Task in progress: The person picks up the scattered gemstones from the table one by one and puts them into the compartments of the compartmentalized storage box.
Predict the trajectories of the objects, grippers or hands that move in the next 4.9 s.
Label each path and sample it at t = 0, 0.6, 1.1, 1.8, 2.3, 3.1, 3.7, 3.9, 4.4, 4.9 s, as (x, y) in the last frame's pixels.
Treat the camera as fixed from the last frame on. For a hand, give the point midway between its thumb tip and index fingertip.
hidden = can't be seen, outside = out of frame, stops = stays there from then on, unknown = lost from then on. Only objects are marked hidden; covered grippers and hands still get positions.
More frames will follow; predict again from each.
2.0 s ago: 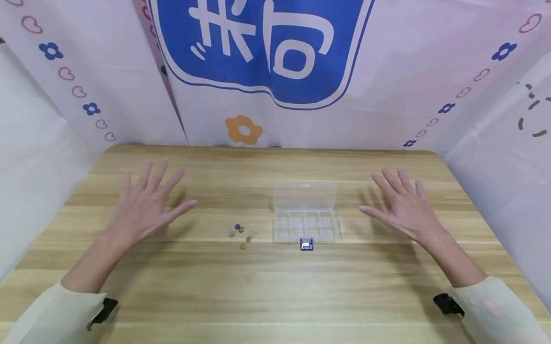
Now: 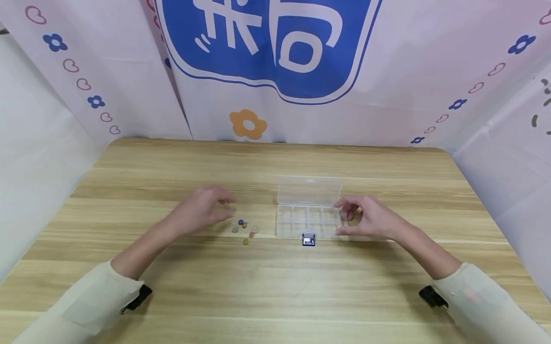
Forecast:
blue gemstone: (241, 222) (241, 222) (241, 222) (241, 222) (240, 222) (240, 223) (244, 212) (248, 209) (266, 206) (278, 204)
left hand: (227, 208) (230, 219) (231, 219) (232, 222) (233, 225) (232, 224) (235, 215) (239, 213) (258, 208) (270, 206)

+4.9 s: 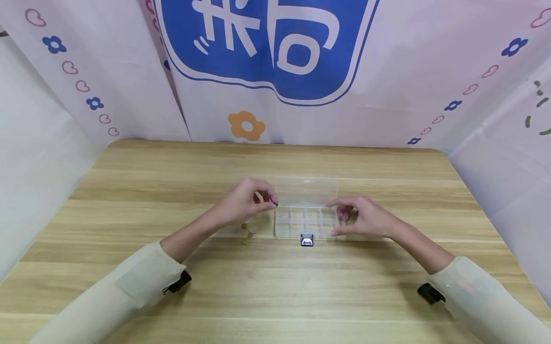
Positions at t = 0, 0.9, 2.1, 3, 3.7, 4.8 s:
blue gemstone: (276, 204) (299, 204) (320, 210) (328, 213) (328, 218) (328, 218)
left hand: (268, 206) (291, 207) (312, 213) (319, 213) (320, 212) (290, 210)

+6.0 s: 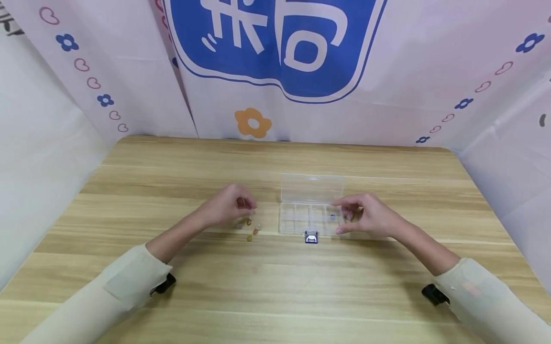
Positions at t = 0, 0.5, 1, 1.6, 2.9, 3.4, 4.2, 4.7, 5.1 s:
pale translucent gemstone: hidden (255, 218) (254, 218) (259, 212) (271, 209) (279, 208) (296, 211) (300, 207) (307, 209)
left hand: (247, 212) (247, 217) (247, 217) (251, 213) (263, 210) (271, 210) (289, 212) (292, 209) (298, 210)

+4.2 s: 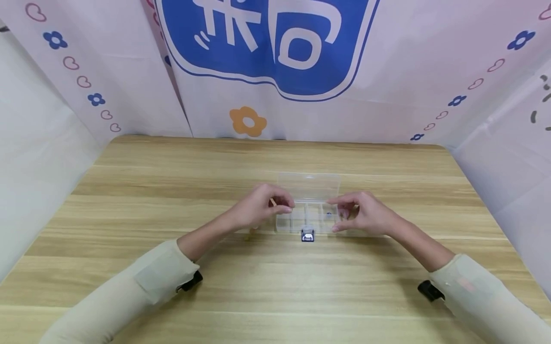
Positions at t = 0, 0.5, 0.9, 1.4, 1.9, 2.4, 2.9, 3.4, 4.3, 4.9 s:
pale translucent gemstone: (292, 209) (296, 206) (302, 208) (311, 210) (316, 210) (322, 212) (328, 214) (331, 217) hidden hidden
left hand: (285, 210) (288, 208) (294, 209) (303, 212) (308, 211) (314, 214) (319, 216) (323, 219) (317, 213) (284, 203)

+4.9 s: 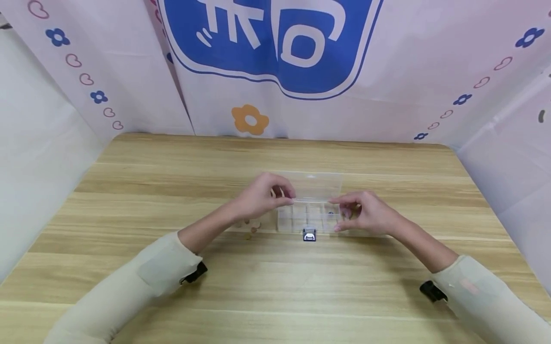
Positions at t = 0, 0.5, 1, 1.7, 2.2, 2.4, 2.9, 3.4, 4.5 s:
pale translucent gemstone: hidden hidden hidden (238, 217) (245, 209) (249, 206) (258, 200) (265, 197) (281, 196)
left hand: (286, 202) (253, 201) (236, 213) (231, 219) (238, 210) (241, 207) (248, 202) (257, 198) (273, 197)

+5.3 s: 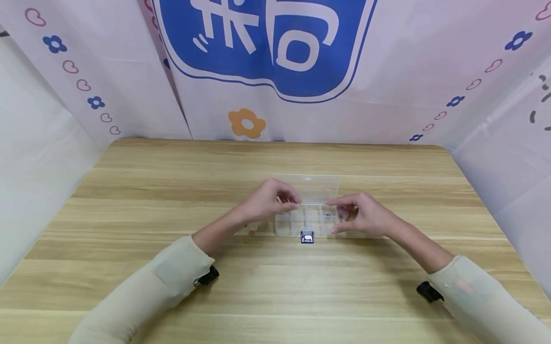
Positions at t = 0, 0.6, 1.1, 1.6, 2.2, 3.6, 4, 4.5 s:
pale translucent gemstone: (298, 205) (307, 206) (315, 208) hidden hidden hidden hidden hidden
left hand: (290, 207) (299, 208) (306, 210) (305, 208) (281, 204) (237, 224) stops

